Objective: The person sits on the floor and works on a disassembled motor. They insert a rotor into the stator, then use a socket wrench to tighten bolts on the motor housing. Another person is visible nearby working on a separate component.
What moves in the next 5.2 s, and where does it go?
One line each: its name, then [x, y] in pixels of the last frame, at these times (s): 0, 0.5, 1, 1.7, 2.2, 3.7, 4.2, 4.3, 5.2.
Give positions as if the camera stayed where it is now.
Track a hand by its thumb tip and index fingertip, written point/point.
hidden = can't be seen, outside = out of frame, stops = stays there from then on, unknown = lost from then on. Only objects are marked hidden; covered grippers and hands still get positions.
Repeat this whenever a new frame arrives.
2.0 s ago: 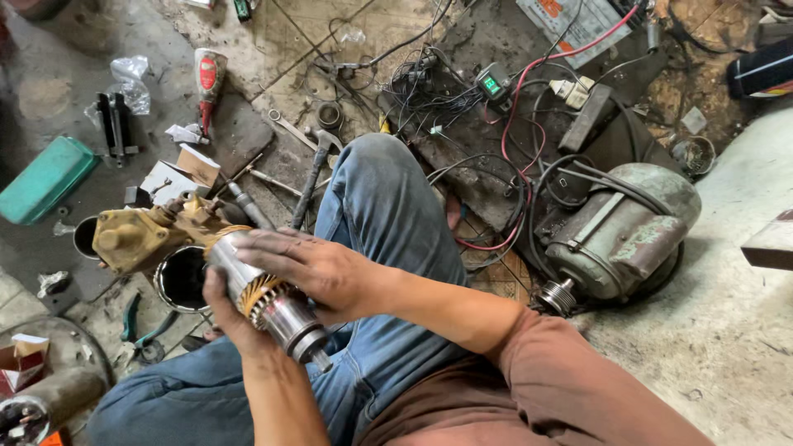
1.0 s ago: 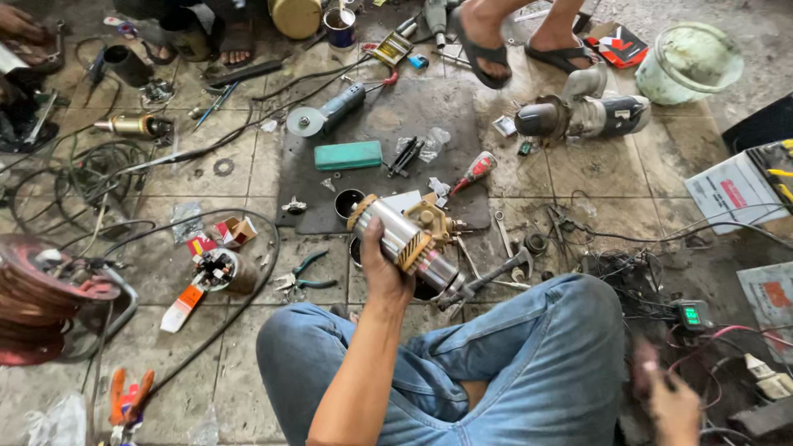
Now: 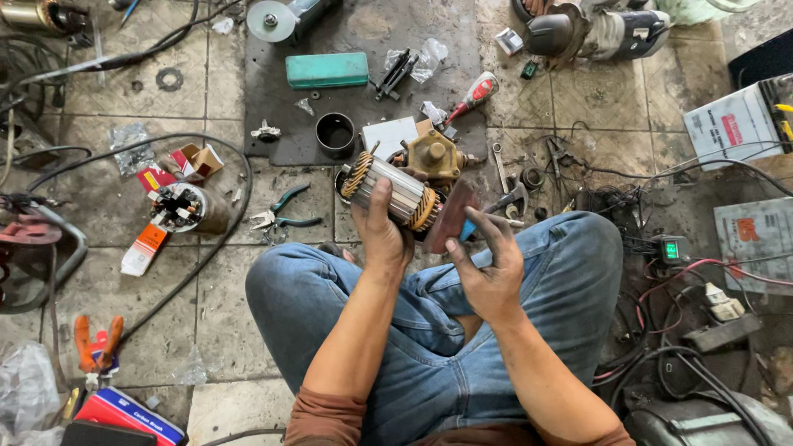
steel rotor with copper windings: [394, 195] [402, 200] [401, 200] [402, 203] [417, 208] [436, 218] [431, 228] [434, 201] [455, 245]
reddish-brown sandpaper piece: [451, 217] [452, 223] [485, 231] [447, 243] [449, 246] hidden hidden hidden hidden
left hand: [385, 182]/[388, 161] [396, 187]/[390, 168] [397, 187]/[394, 167] [392, 188]/[394, 168] [420, 200]/[407, 181] [451, 236]/[454, 181] [436, 232]/[455, 189] [459, 210]/[436, 167] [433, 244]/[477, 212]
right hand: [449, 242]/[468, 208] [447, 245]/[472, 210] [498, 227]/[501, 206] [445, 250]/[453, 220] [442, 253]/[465, 202] [421, 268]/[422, 243] [417, 297]/[416, 273] [420, 262]/[426, 243] [460, 316]/[436, 300]

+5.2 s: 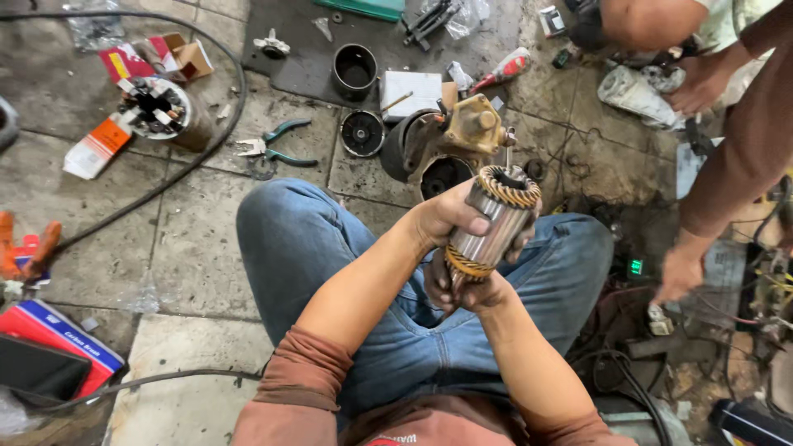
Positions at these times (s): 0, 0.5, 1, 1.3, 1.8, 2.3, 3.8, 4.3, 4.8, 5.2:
steel rotor with copper windings: [491, 228] [478, 223] [464, 205] [473, 213] [493, 241] [499, 218] [472, 190] [468, 195] [482, 225] [479, 211]
reddish-brown sandpaper piece: hidden [489, 281] [485, 266] hidden hidden hidden hidden hidden hidden hidden
left hand: [479, 224]/[527, 200] [471, 198]/[520, 193] [456, 177]/[503, 171] [476, 192]/[511, 183] [496, 256]/[531, 229] [526, 253]/[533, 196] [506, 200]/[493, 162] [499, 192]/[492, 166] [484, 212]/[520, 196] [501, 210]/[514, 186]
right hand: [474, 301]/[448, 278] [544, 273]/[432, 262] [500, 250]/[429, 237] [490, 266]/[433, 246] [470, 318]/[452, 300] [449, 272]/[462, 227] [433, 247]/[440, 239] [428, 255]/[431, 251] [483, 301]/[458, 298] [452, 289]/[441, 278]

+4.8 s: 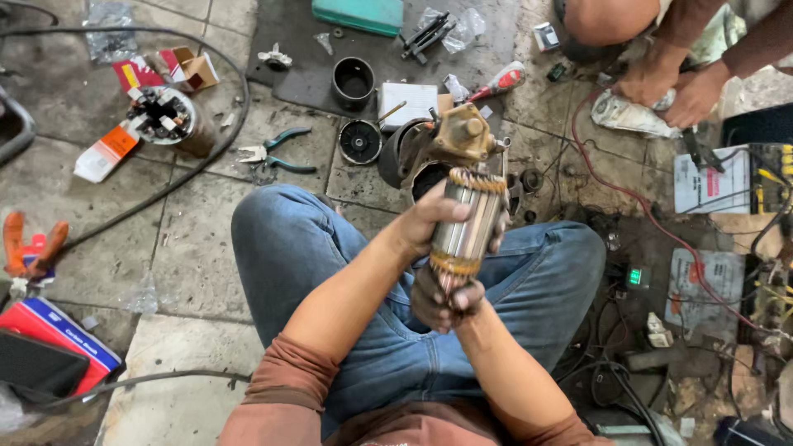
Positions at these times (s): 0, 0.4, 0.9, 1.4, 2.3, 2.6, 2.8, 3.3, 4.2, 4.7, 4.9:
steel rotor with copper windings: [466, 225] [464, 213] [460, 205] [457, 198] [476, 216] [491, 240] [496, 224] [499, 230] [453, 190] [454, 194] [463, 226]
left hand: [465, 212]/[502, 198] [483, 211]/[497, 188] [489, 195]/[481, 169] [485, 188]/[474, 166] [506, 216]/[496, 183] [520, 241]/[524, 202] [521, 239]/[507, 184] [518, 255]/[523, 205] [484, 195]/[472, 147] [485, 206]/[476, 153] [467, 218]/[498, 188]
right hand: [468, 300]/[444, 298] [439, 289]/[429, 279] [428, 265]/[435, 259] [426, 264]/[429, 259] [440, 269]/[445, 261] [459, 303]/[449, 282] [451, 284]/[455, 253] [464, 295]/[460, 267] [429, 251]/[434, 240] [427, 249]/[434, 233] [456, 289]/[435, 280]

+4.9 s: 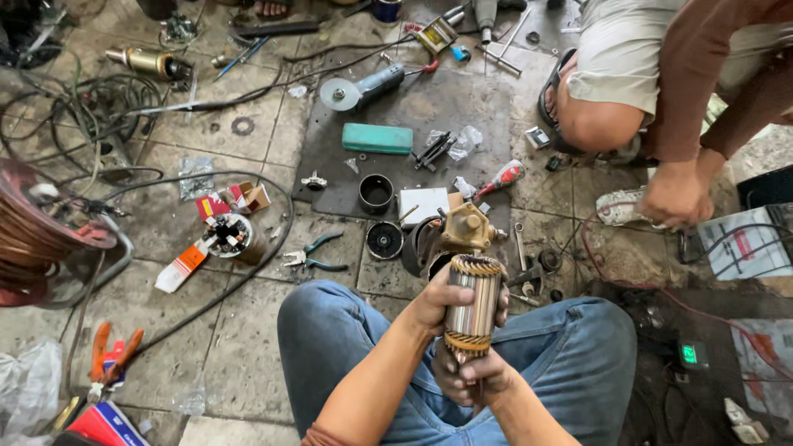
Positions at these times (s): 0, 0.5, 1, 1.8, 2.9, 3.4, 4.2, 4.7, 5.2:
steel rotor with copper windings: [471, 306] [413, 243] [364, 248] [388, 253] [404, 251] [421, 256] stops
reddish-brown sandpaper piece: hidden [465, 320] [457, 311] [456, 305] [460, 306] [462, 304] [455, 302] stops
left hand: [470, 297]/[496, 270] [361, 220]/[352, 214] [346, 222]/[326, 225] [369, 233]/[324, 233] [381, 233]/[337, 228] [399, 205]/[373, 199] [413, 222]/[411, 215] stops
right hand: [476, 368]/[457, 361] [448, 342]/[470, 308] [441, 352]/[473, 295] [446, 348]/[453, 317] [442, 352]/[447, 329] [448, 349]/[451, 316] [440, 349]/[443, 321] [438, 351]/[445, 332] [439, 350]/[444, 326]

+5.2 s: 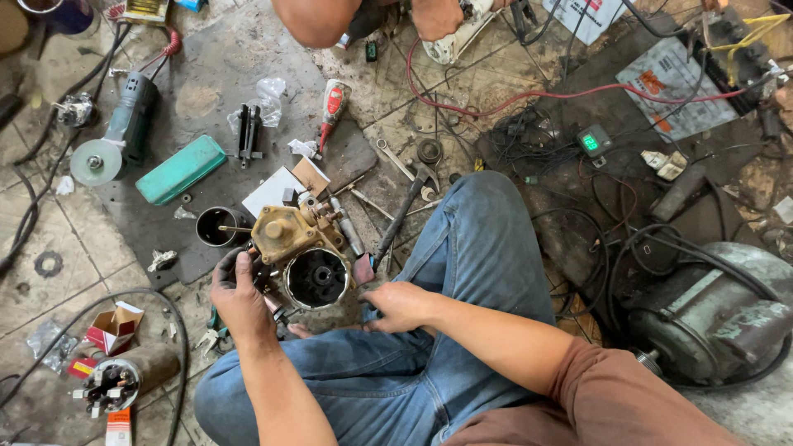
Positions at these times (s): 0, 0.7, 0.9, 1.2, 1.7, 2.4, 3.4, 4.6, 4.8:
Y-shaped socket wrench: [331, 198] [331, 198] [331, 198] [331, 198] [331, 198] [331, 198] hidden hidden [382, 185]
left hand: [242, 255]/[243, 248] [240, 255]/[241, 249] [239, 256]/[241, 250] [234, 257]/[237, 252] [268, 252]/[241, 249] [303, 247]/[248, 250] [281, 251]/[254, 238] [295, 259]/[240, 245] [303, 253]/[242, 240]
right hand: [367, 332]/[363, 303] [368, 331]/[365, 304] [368, 331]/[366, 305] [368, 331]/[365, 305] [365, 324]/[362, 294] [379, 291]/[372, 251] [324, 226]/[318, 196] [385, 217]/[387, 205] [381, 204]/[382, 194]

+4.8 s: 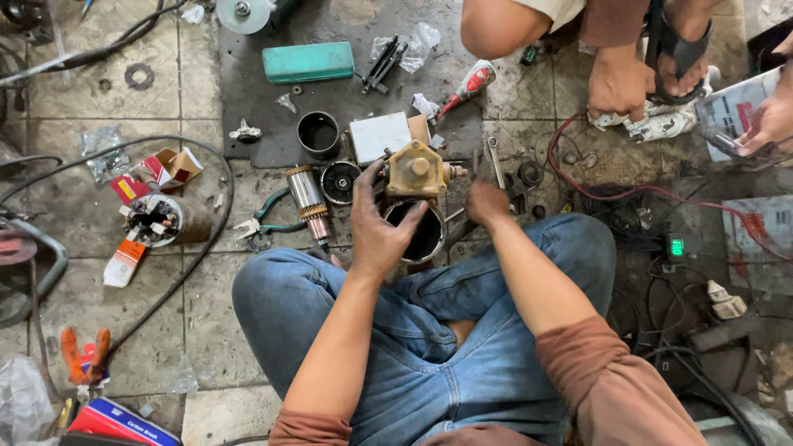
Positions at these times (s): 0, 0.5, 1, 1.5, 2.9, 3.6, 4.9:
brass-coloured starter motor housing: [415, 186] [415, 182] [419, 179] [420, 176] stops
Y-shaped socket wrench: [477, 180] [551, 159] [534, 149] [482, 152] [480, 166] [470, 177] [479, 177]
left hand: [422, 202]/[380, 160] [434, 217]/[397, 177] [447, 225]/[427, 183] [457, 234]/[434, 176] [448, 196]/[442, 173] [450, 196]/[438, 180] [448, 199]/[432, 182]
right hand: [468, 196]/[472, 187] [564, 124]/[551, 133] [511, 108]/[530, 72] [457, 149]/[448, 93] [525, 173]/[491, 156] [474, 196]/[474, 158] [488, 200]/[472, 150]

